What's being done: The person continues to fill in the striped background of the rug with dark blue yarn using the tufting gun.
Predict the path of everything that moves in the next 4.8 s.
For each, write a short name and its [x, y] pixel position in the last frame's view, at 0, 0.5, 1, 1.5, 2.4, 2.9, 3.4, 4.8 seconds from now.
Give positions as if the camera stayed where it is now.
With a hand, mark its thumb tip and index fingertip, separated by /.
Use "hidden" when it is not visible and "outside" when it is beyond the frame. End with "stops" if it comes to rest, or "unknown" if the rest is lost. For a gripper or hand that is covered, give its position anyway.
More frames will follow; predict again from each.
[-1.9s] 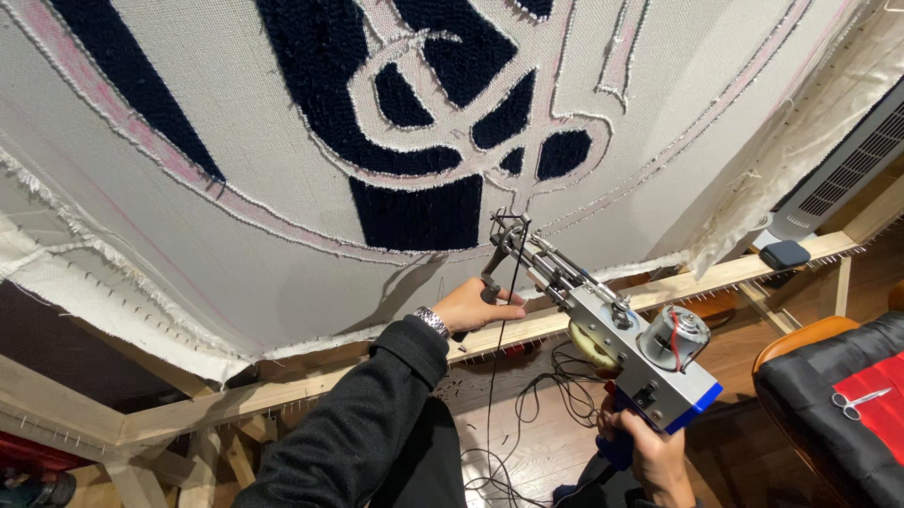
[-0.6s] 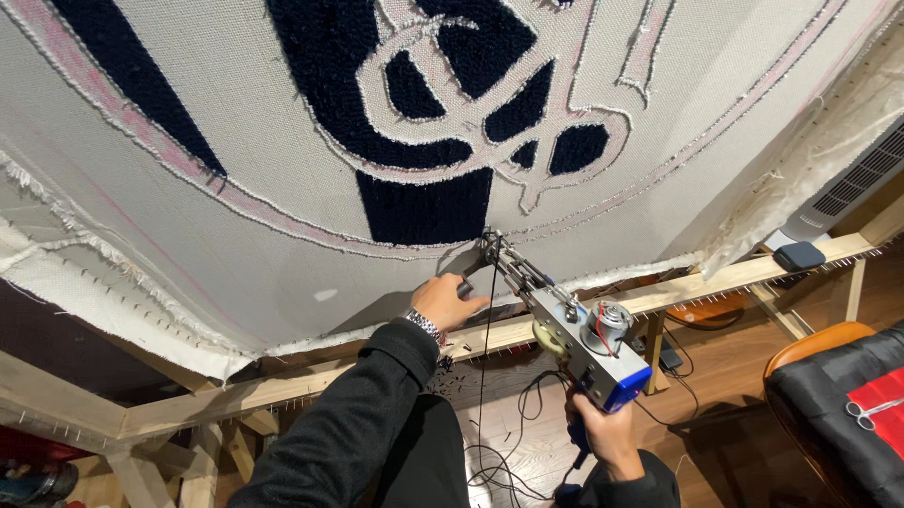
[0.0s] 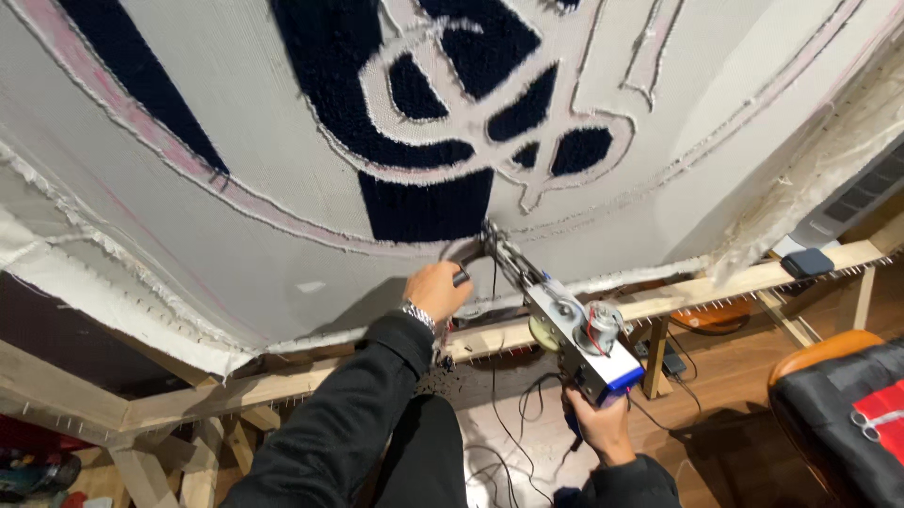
silver and blue tufting gun: [572, 332] [576, 324] [584, 315] [588, 305] [597, 284] [630, 309] [658, 356] [606, 360]
left hand: [468, 283]/[460, 297] [461, 272]/[452, 284] [465, 262]/[451, 275] [465, 250]/[455, 264] [467, 225]/[453, 244] [523, 273]/[532, 266] [551, 310]/[543, 317] [519, 323]/[491, 321]
right hand: [570, 390]/[580, 379] [570, 387]/[580, 382] [575, 382]/[580, 383] [580, 373]/[586, 376] [587, 354]/[594, 335] [616, 388]/[615, 377] [644, 431]/[643, 409] [601, 422]/[593, 397]

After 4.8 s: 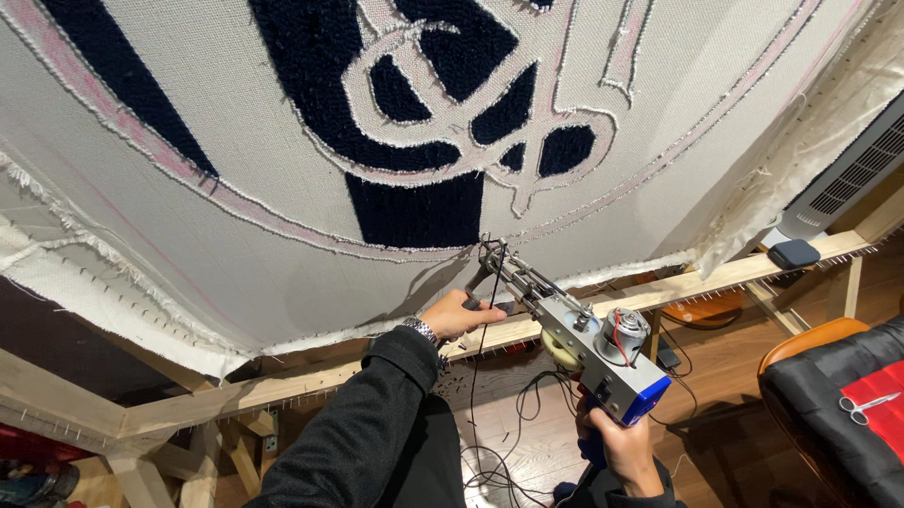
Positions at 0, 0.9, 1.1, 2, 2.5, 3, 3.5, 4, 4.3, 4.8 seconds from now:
silver and blue tufting gun: [590, 349] [579, 337] [575, 329] [592, 351] [590, 347] [565, 324] [545, 321] [551, 324] [554, 322] [558, 316]
left hand: [506, 315]/[479, 315] [501, 308]/[486, 306] [496, 301]/[491, 304] [504, 313]/[493, 320] [500, 310]/[491, 318] [482, 281]/[451, 296] [466, 270]/[441, 285] [465, 265]/[439, 283] stops
right hand: [588, 409]/[580, 386] [582, 401]/[584, 390] [576, 393]/[578, 392] [590, 422]/[591, 415] [591, 411]/[584, 393] [569, 386]/[575, 375] [541, 378]/[550, 379] [547, 382]/[552, 383] [551, 382]/[558, 378] [552, 378]/[558, 383]

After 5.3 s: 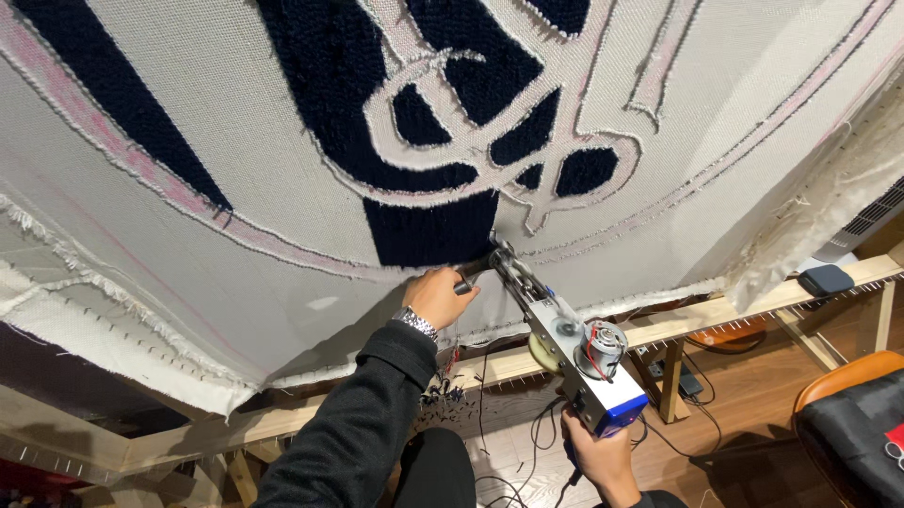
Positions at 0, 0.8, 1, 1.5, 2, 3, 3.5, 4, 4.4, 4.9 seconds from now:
silver and blue tufting gun: [573, 350] [582, 340] [583, 339] [586, 338] [588, 333] [585, 312] [590, 310] [594, 304] [595, 293] [602, 287]
left hand: [478, 289]/[457, 307] [477, 277]/[456, 297] [477, 277]/[455, 297] [478, 276]/[454, 296] [478, 271]/[457, 291] [475, 260]/[452, 278] [475, 256]/[450, 274] [476, 249]/[452, 265] [477, 243]/[449, 262] [479, 237]/[450, 256]
right hand: [567, 415]/[572, 404] [574, 407]/[587, 392] [575, 410]/[582, 411] [577, 409]/[582, 408] [579, 405]/[581, 412] [575, 384]/[583, 370] [581, 385]/[594, 362] [585, 379]/[597, 351] [590, 370]/[602, 339] [595, 365]/[608, 335]

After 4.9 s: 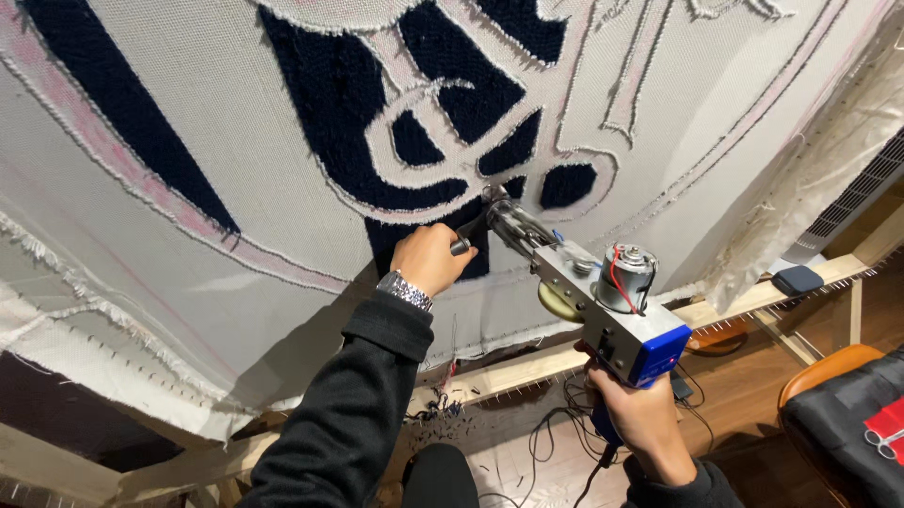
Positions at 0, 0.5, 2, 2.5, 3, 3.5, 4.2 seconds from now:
silver and blue tufting gun: [593, 294] [609, 305] [643, 400] [620, 395] [615, 389] [591, 365] [583, 366]
left hand: [475, 251]/[448, 271] [508, 277]/[490, 292] [548, 364]/[535, 366] [528, 364]/[509, 373] [525, 360]/[506, 369] [508, 335]/[490, 340] [507, 332]/[480, 330]
right hand: [591, 369]/[602, 339] [608, 382]/[612, 355] [642, 477]/[641, 439] [620, 470]/[609, 436] [617, 462]/[609, 431] [595, 428]/[597, 423] [581, 432]/[584, 436]

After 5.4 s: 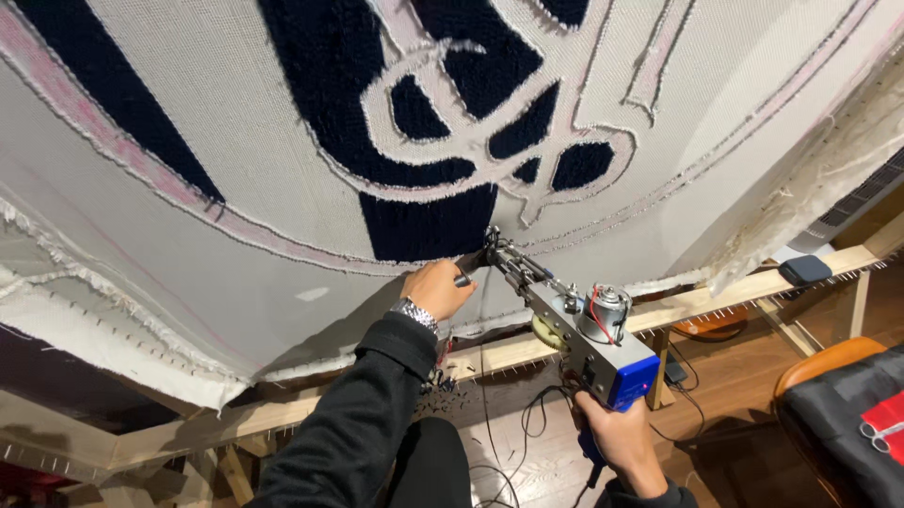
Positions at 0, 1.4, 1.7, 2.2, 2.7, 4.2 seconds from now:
silver and blue tufting gun: [582, 327] [584, 320] [585, 315] [589, 310] [592, 296] [647, 313]
left hand: [475, 283]/[457, 301] [475, 268]/[453, 280] [476, 261]/[453, 274] [474, 251]/[452, 262] [475, 241]/[451, 255] [536, 284]/[538, 293]
right hand: [580, 394]/[585, 397] [576, 394]/[584, 392] [576, 390]/[584, 392] [580, 382]/[588, 379] [584, 372]/[591, 351] [639, 393]/[640, 382]

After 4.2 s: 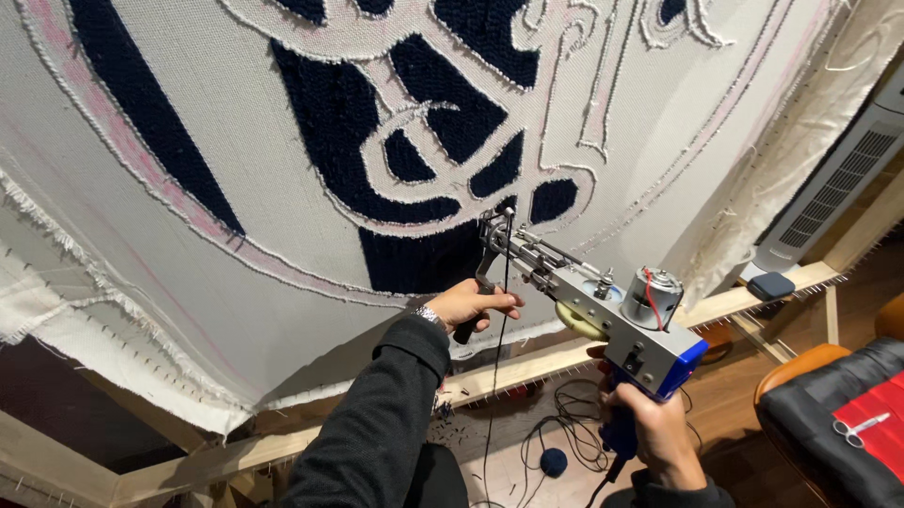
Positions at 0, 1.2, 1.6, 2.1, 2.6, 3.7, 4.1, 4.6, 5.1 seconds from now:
silver and blue tufting gun: [612, 319] [626, 350] [623, 359] [603, 338] [605, 336] [594, 380] [612, 380] [618, 376] [594, 374]
left hand: [514, 299]/[517, 308] [533, 357]/[492, 353] [534, 366]/[495, 350] [537, 346]/[494, 356] [520, 357]/[518, 359] [509, 406]/[490, 402] [520, 385]/[496, 377] [525, 360]/[484, 366] [513, 351]/[472, 353]
right hand: [611, 392]/[612, 382] [677, 383]/[640, 397] [696, 406]/[633, 405] [666, 380]/[624, 377] [662, 356]/[630, 364] [628, 428]/[610, 436] [616, 438]/[633, 448] [612, 431]/[624, 435] [592, 425]/[598, 431]

